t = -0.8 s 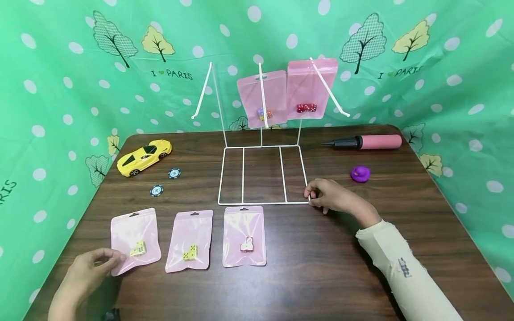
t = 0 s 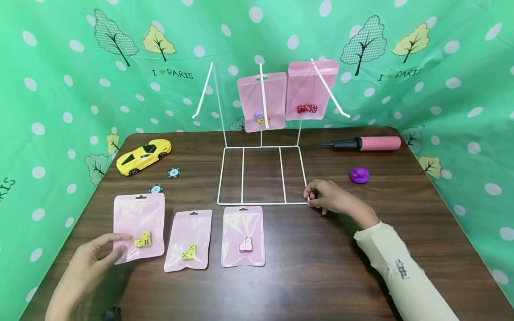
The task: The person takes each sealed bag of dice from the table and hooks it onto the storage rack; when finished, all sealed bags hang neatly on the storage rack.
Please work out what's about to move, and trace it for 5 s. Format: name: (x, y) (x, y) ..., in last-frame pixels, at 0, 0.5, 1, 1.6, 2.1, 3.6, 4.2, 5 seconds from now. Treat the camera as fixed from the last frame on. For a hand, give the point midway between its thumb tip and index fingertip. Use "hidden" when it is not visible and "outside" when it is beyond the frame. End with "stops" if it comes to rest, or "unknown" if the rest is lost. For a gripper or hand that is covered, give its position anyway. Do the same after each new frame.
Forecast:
pink bag of yellow dice: (139, 227) (173, 203) (192, 179) (194, 159) (198, 151) (213, 104) stops
left hand: (133, 246) (163, 221) (181, 202) (184, 181) (190, 173) (207, 121) (196, 123) (208, 238)

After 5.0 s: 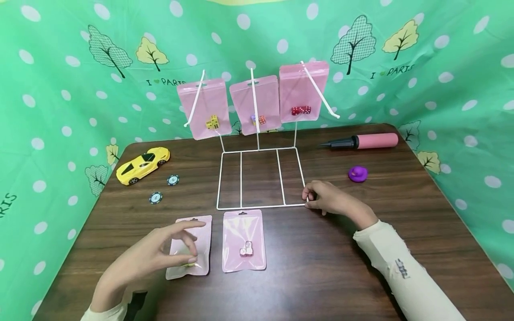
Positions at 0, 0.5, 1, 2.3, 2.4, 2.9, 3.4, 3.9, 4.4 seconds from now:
pink bag of yellow dice: (190, 246) (190, 245) (193, 245) (189, 230) (188, 222) (194, 192) (190, 167) (188, 156) (194, 143)
left hand: (205, 243) (187, 240) (197, 248) (180, 234) (180, 228) (179, 199) (176, 175) (179, 162) (188, 145)

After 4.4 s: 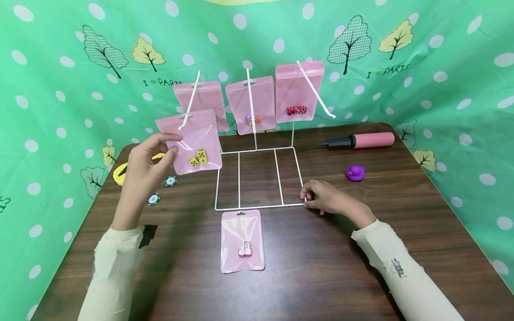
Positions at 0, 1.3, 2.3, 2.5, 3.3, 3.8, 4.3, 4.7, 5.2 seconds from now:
pink bag of yellow dice: (191, 143) (204, 116) stops
pink bag of red dice: (243, 241) (243, 241) (243, 241) (243, 241) (243, 239) (244, 241) (242, 242) (239, 240) (246, 230)
left hand: (185, 145) (198, 154) (227, 232) (230, 236) (245, 238) (245, 242) (235, 241) (234, 236) (237, 229)

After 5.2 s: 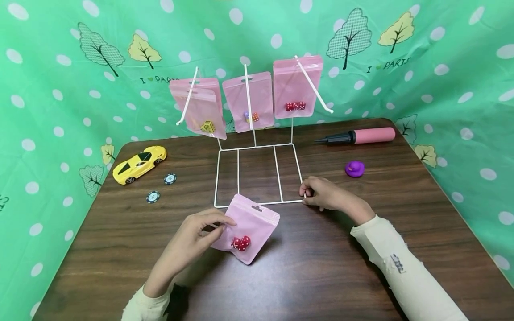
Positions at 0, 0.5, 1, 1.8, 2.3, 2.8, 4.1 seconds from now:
pink bag of red dice: (245, 228) (245, 197) (247, 176) (251, 158) (251, 157) (251, 143) (249, 124)
left hand: (236, 227) (229, 201) (229, 181) (237, 165) (241, 163) (241, 152) (238, 128)

